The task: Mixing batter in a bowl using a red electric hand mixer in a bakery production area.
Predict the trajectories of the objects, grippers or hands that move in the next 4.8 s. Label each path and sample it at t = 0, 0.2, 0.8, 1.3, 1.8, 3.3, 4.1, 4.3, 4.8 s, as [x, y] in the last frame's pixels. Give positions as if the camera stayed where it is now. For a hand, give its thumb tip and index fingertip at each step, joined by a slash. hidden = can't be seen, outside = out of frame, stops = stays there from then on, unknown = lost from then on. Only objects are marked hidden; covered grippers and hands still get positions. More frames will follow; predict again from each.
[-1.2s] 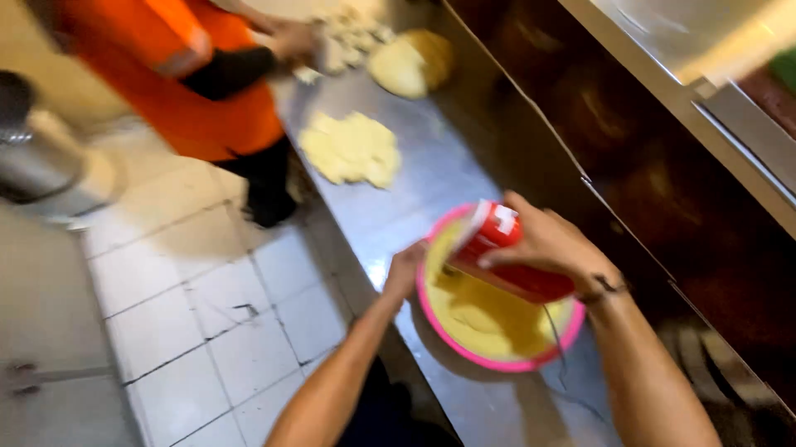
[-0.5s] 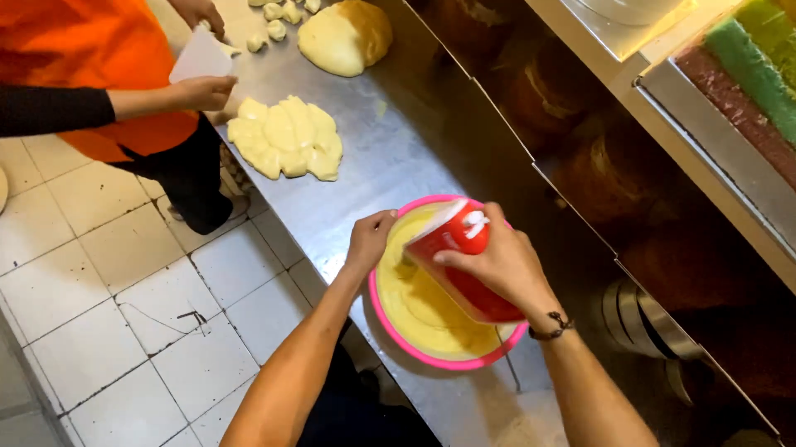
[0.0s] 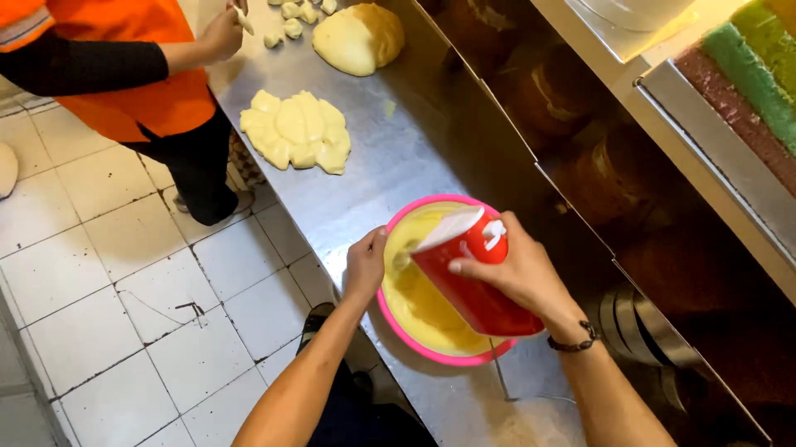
red electric hand mixer: [473, 276] [474, 288] [465, 267] [469, 277] [477, 258] [482, 266] [470, 264] [468, 266] [479, 273]
left hand: [383, 232]/[389, 229] [385, 229]/[389, 226] [379, 240]/[380, 236] [389, 230]/[394, 227] [382, 247]/[385, 242] [384, 261]/[381, 253] [397, 234]/[398, 230] [405, 225]/[406, 223] [379, 239]/[383, 246]
right hand: [448, 268]/[481, 231] [443, 283]/[474, 240] [435, 265]/[463, 229] [441, 276]/[464, 241] [452, 263]/[477, 220] [463, 261]/[497, 229] [475, 295]/[463, 235] [475, 297]/[463, 237] [463, 274]/[491, 234]

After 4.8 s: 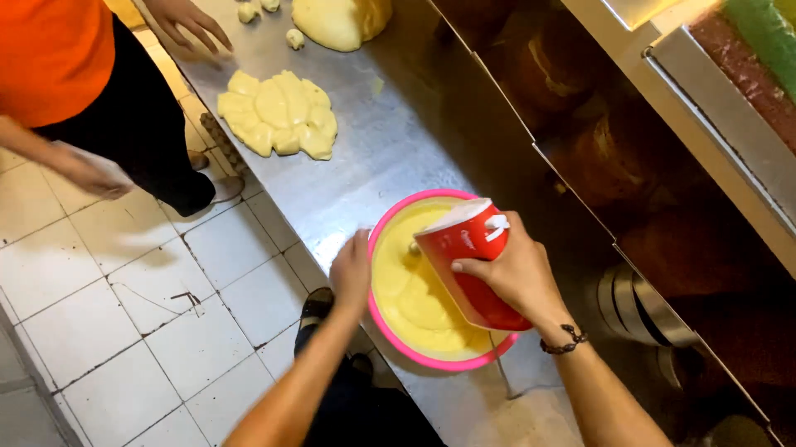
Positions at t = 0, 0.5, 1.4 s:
red electric hand mixer: [471, 266] [507, 258] [469, 269]
pink bowl of yellow batter: [448, 281] [439, 269] [458, 294]
left hand: [366, 231]/[372, 237] [343, 210]/[348, 212] [388, 245]/[390, 241]
right hand: [453, 268]/[484, 224] [489, 268]/[512, 216] [462, 297]/[468, 230]

